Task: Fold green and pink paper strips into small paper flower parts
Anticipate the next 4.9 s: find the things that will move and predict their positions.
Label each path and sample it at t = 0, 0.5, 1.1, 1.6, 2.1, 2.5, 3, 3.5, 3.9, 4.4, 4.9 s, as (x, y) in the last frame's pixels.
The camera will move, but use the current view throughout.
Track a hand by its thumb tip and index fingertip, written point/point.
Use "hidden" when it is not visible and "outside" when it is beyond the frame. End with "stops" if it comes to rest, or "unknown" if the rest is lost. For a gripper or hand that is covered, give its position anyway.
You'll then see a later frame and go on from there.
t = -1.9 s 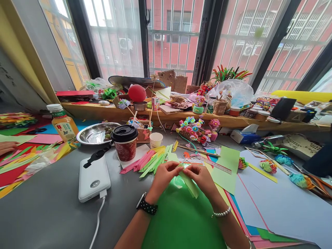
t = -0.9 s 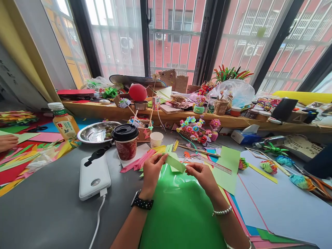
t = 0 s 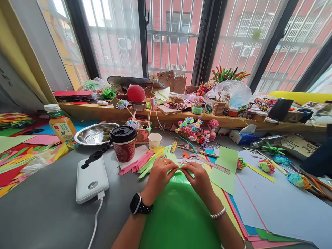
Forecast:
small light green folding paper: (178, 168) (180, 161) (180, 164) (181, 167) (180, 162) (181, 164) (180, 168) (181, 159) (181, 165) (184, 165) (179, 164)
left hand: (177, 168)/(180, 167) (168, 161)/(170, 161) (174, 166)/(176, 166) (178, 169)/(179, 169) (167, 160)/(169, 158) (177, 167)/(178, 169) (178, 169)/(179, 169) (168, 160)/(170, 159) (176, 167)/(179, 167) (176, 166)/(178, 166) (172, 164)/(174, 163)
right hand: (183, 169)/(180, 170) (189, 165)/(185, 165) (188, 166)/(183, 165) (184, 169)/(181, 166) (189, 165)/(186, 165) (188, 166)/(185, 165) (183, 169)/(181, 167) (192, 163)/(189, 164) (185, 167)/(182, 167) (195, 162)/(192, 160) (189, 165)/(184, 165)

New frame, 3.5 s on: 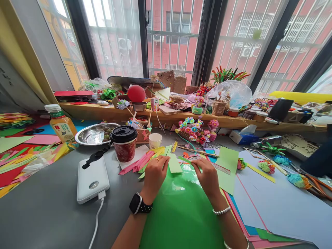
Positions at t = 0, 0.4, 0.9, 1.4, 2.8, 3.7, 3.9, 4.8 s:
small light green folding paper: (182, 159) (181, 165) (185, 165) (180, 164) (183, 164) (183, 168) (182, 169) (183, 177)
left hand: (169, 161)/(171, 159) (177, 167)/(180, 167) (176, 166)/(178, 167) (173, 164)/(175, 164) (180, 166)/(179, 167) (185, 172)/(185, 164) (184, 169)/(186, 165) (185, 168)/(182, 180)
right hand: (192, 163)/(189, 164) (186, 167)/(182, 167) (195, 162)/(193, 160) (189, 165)/(185, 165) (188, 164)/(187, 169) (185, 166)/(185, 168) (188, 164)/(187, 165) (191, 165)/(187, 160)

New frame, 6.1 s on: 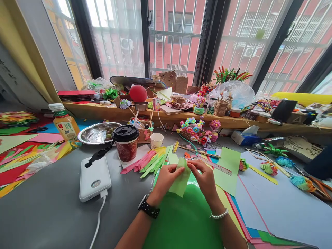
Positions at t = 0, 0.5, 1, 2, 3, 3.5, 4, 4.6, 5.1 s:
small light green folding paper: (181, 178) (181, 180) (180, 185) (178, 180) (172, 157) (178, 155) (181, 156) (186, 156) (183, 156)
left hand: (186, 167)/(184, 175) (187, 170)/(184, 177) (188, 174)/(185, 180) (185, 170)/(179, 178) (182, 163)/(181, 164) (181, 163)/(179, 162) (180, 164)/(173, 154) (185, 168)/(178, 157) (186, 172)/(178, 160)
right hand: (189, 165)/(186, 163) (188, 164)/(186, 167) (193, 161)/(194, 172) (189, 163)/(188, 169) (187, 163)/(186, 173) (187, 165)/(186, 168) (184, 172)/(180, 169) (185, 168)/(186, 170) (185, 168)/(187, 162)

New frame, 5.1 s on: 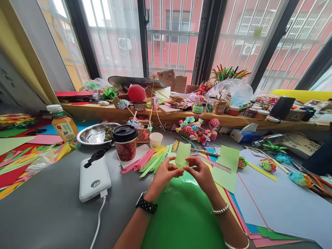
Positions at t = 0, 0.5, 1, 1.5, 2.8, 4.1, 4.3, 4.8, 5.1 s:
small light green folding paper: (183, 155) (181, 154) (181, 154) (182, 156) (184, 155) (173, 157) stops
left hand: (185, 170)/(178, 159) (186, 170)/(177, 158) (186, 172)/(178, 159) (187, 172)/(179, 162) (186, 170)/(179, 161) (181, 164)/(173, 157) stops
right hand: (185, 167)/(186, 161) (184, 165)/(183, 168) (184, 165)/(183, 169) (183, 166)/(181, 171) (185, 165)/(184, 171) (180, 172)/(180, 176) (180, 172)/(181, 176) stops

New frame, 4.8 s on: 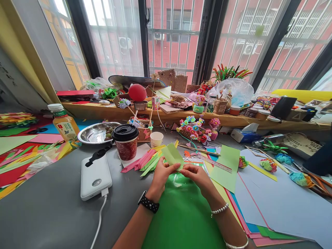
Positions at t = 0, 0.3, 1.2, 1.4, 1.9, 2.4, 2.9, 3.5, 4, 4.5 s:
small light green folding paper: (173, 156) (173, 156) (175, 157) (176, 158) (176, 158) (186, 168) (184, 174) (182, 173) stops
left hand: (182, 164)/(173, 156) (183, 165)/(174, 156) (184, 166)/(176, 157) (185, 167)/(176, 157) (184, 167)/(175, 158) (192, 180)/(187, 165) (184, 165)/(185, 168) (181, 162)/(181, 168) (181, 162)/(178, 170) (182, 163)/(183, 165)
right hand: (181, 171)/(181, 174) (181, 169)/(181, 173) (184, 168)/(185, 171) (184, 169)/(185, 172) (186, 164)/(187, 171) (190, 161)/(189, 158) (189, 163)/(187, 159) (188, 166)/(182, 159) (188, 167)/(180, 159) (188, 164)/(184, 157)

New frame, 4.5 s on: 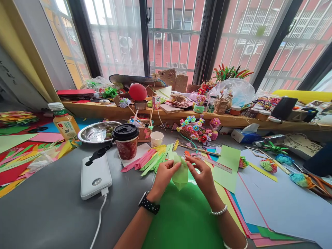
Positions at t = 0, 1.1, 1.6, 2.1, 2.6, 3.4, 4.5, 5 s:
small light green folding paper: (181, 173) (182, 178) (181, 177) (181, 178) (188, 153) (177, 155) (184, 155) (182, 155)
left hand: (183, 163)/(183, 165) (188, 169)/(185, 175) (186, 168)/(181, 174) (186, 170)/(181, 176) (179, 159)/(174, 153) (181, 162)/(180, 161) (185, 169)/(178, 157) (186, 170)/(178, 158)
right hand: (188, 164)/(185, 157) (188, 162)/(187, 169) (187, 163)/(190, 173) (186, 165)/(188, 170) (193, 159)/(196, 163) (188, 166)/(183, 161) (186, 166)/(186, 168) (186, 165)/(189, 158)

